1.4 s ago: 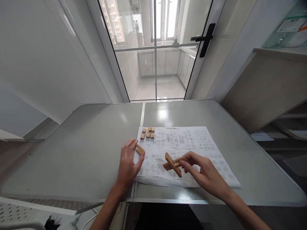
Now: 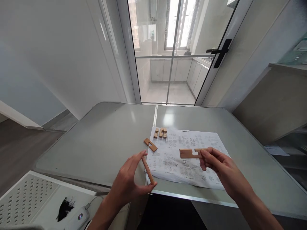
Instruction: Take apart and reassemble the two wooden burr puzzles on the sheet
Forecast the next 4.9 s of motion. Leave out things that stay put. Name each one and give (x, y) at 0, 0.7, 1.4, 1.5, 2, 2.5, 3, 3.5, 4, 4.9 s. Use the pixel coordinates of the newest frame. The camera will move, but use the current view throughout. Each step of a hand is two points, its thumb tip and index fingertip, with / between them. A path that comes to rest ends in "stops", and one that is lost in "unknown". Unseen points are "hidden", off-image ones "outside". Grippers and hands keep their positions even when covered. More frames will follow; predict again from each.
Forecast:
flat brown wooden piece with oval slot: (148, 170) (148, 149) (146, 145) stops
flat brown wooden piece with L-shaped notch: (191, 153) (157, 140) (154, 139) stops
left hand: (153, 180)/(148, 151) (155, 153)/(146, 138) (169, 163)/(171, 155) (173, 162)/(175, 157) (176, 159)/(176, 159) (175, 161)/(176, 162) (175, 162)/(176, 163) (175, 162)/(176, 163) (175, 162)/(177, 164) (166, 133)/(159, 122)
right hand: (200, 150)/(201, 162) (162, 143)/(160, 141) (184, 153)/(180, 155) (194, 156)/(190, 159) (199, 158)/(195, 160) (199, 159)/(194, 160) stops

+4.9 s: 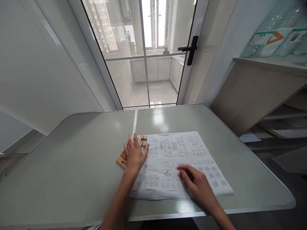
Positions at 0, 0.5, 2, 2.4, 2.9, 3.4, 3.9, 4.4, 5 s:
pale notched wooden block marked 2: hidden hidden (146, 161) (151, 160) (154, 157) stops
pale wooden block with narrow neck: (141, 141) hidden (167, 169) (172, 167) (175, 165) (179, 162) (165, 167) (162, 173) (162, 176)
pale notched wooden block: (145, 141) (168, 152) (164, 160) (164, 160) (164, 160) (159, 158) (159, 165) (161, 171) (160, 172)
left hand: (146, 144)/(137, 134) (165, 160)/(168, 147) (141, 160)/(147, 160) (152, 164)/(150, 160) (160, 166)/(158, 161) (158, 163)/(159, 165) (159, 168)/(160, 164) (165, 176)/(164, 162) (163, 178)/(164, 164)
right hand: (181, 170)/(176, 170) (180, 170)/(176, 170) (171, 171)/(171, 169) (174, 171)/(176, 170) (177, 171)/(178, 170) (180, 168)/(182, 168) (169, 170)/(167, 170) (168, 173)/(165, 176) (166, 177)/(163, 178)

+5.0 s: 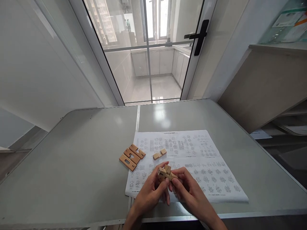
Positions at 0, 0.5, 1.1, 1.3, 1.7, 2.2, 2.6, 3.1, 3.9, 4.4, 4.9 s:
pale wooden block with narrow neck: (167, 175) (168, 175) (168, 174) (168, 174) (168, 174) (169, 173) (169, 175) (169, 175) (167, 173) (167, 180) (165, 184)
pale notched wooden block: (167, 172) (167, 172) (168, 171) (168, 171) (164, 169) (168, 172) (171, 174) (170, 174) (169, 177) (168, 185) (167, 189)
left hand: (170, 179)/(170, 163) (170, 179)/(173, 168) (172, 177)/(171, 181) (172, 177)/(170, 182) (171, 176)/(173, 172) (174, 180)/(176, 177) (177, 185)/(179, 178) (171, 175)/(172, 173) (170, 172)/(167, 179) (180, 204)/(172, 174) (178, 204)/(170, 176)
right hand: (174, 179)/(170, 179) (173, 179)/(170, 178) (173, 180)/(170, 178) (174, 179)/(170, 178) (174, 180)/(171, 177) (176, 177)/(171, 177) (177, 176)/(171, 179) (176, 177)/(173, 184) (175, 174)/(173, 183) (173, 175)/(177, 190) (169, 177)/(173, 190)

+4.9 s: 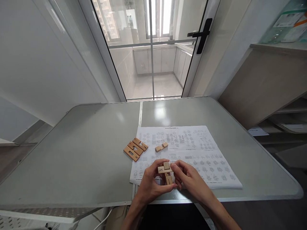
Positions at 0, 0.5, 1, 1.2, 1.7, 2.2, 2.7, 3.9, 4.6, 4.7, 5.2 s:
pale notched wooden block marked 2: (162, 147) (162, 147) (162, 147) (162, 147) (162, 147) (162, 147) (162, 147) (163, 165) (169, 171) stops
pale wooden block with narrow neck: (166, 169) (164, 167) (159, 166) (159, 165) (157, 165) (159, 166) (154, 163) (155, 166) (161, 171) (161, 171) (163, 174)
pale notched wooden block: (168, 174) (166, 172) (160, 171) (160, 171) (159, 170) (160, 171) (156, 168) (160, 171) (164, 176) (165, 176) (167, 178)
left hand: (177, 187)/(170, 163) (176, 184)/(168, 161) (171, 180)/(160, 158) (170, 178)/(161, 158) (168, 177)/(160, 159) (170, 181)/(161, 159) (165, 172)/(156, 157) (170, 178)/(158, 157) (174, 185)/(164, 162) (175, 186)/(165, 163) (178, 190)/(168, 164)
right hand: (170, 163)/(173, 175) (170, 159)/(174, 175) (169, 152)/(167, 149) (164, 151)/(162, 153) (163, 165)/(161, 166) (165, 167)/(163, 167) (167, 154)/(163, 155) (167, 168)/(165, 166) (171, 171)/(164, 165) (172, 171)/(164, 166) (169, 175)/(164, 169)

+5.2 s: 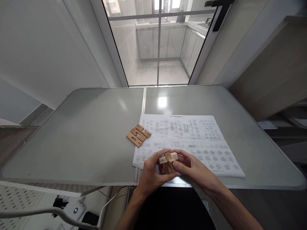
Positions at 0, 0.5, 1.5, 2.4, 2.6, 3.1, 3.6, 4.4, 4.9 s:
flat brown wooden piece with C-shaped notch: (138, 135) (138, 135) (138, 135) (138, 135) (138, 135) (138, 135) (140, 133) (154, 136) (179, 146)
flat brown wooden piece with oval slot: (134, 139) (134, 139) (134, 139) (134, 139) (134, 139) (134, 139) (137, 138) (156, 146) (171, 152)
flat brown wooden piece with L-shaped notch: (143, 131) (143, 131) (143, 131) (143, 131) (143, 131) (143, 131) (143, 129) (157, 134) (181, 146)
pale notched wooden block marked 2: (172, 158) (163, 155) (170, 163) (220, 121) stops
pale wooden block with narrow neck: (166, 159) (163, 156) (166, 167) (221, 122) stops
pale notched wooden block: (169, 163) (165, 162) (170, 170) (220, 123) stops
left hand: (179, 175)/(170, 151) (176, 172)/(165, 148) (182, 182)/(174, 155) (173, 167)/(173, 151) (173, 166)/(174, 152) (169, 159)/(170, 155) (148, 135)/(135, 122) (157, 142)/(154, 124) (182, 158)/(181, 133)
right hand: (172, 161)/(167, 155) (172, 157)/(167, 151) (173, 160)/(182, 174) (217, 121)/(219, 126) (216, 121)/(217, 125) (192, 150)/(190, 154) (191, 150)/(188, 152) stops

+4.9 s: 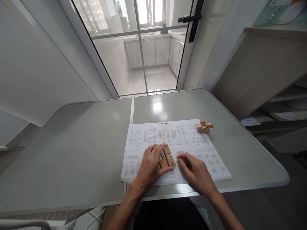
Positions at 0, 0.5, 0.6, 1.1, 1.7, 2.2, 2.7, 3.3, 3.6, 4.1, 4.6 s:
flat brown wooden piece with oval slot: (159, 164) (155, 163) (155, 164) (153, 164) (153, 170) (159, 184) (159, 189) (159, 191) (159, 189) (160, 192) (161, 195)
flat brown wooden piece with L-shaped notch: (169, 157) (169, 157) (169, 158) (174, 160) (167, 170) (172, 185) (172, 191) (173, 193) (171, 192) (171, 193) (173, 193)
left hand: (172, 168)/(167, 143) (162, 174)/(155, 148) (161, 173)/(156, 149) (161, 175)/(152, 149) (165, 192)/(147, 154) (166, 222)/(155, 165) (162, 226)/(156, 167) stops
right hand: (179, 159)/(177, 161) (175, 161)/(175, 161) (172, 163)/(174, 161) (173, 163)/(176, 164) (171, 169)/(171, 177) (176, 180)/(178, 190) (177, 187)/(179, 196) (176, 189)/(180, 198) (175, 188)/(177, 197) (175, 190)/(180, 201) (177, 190)/(180, 200)

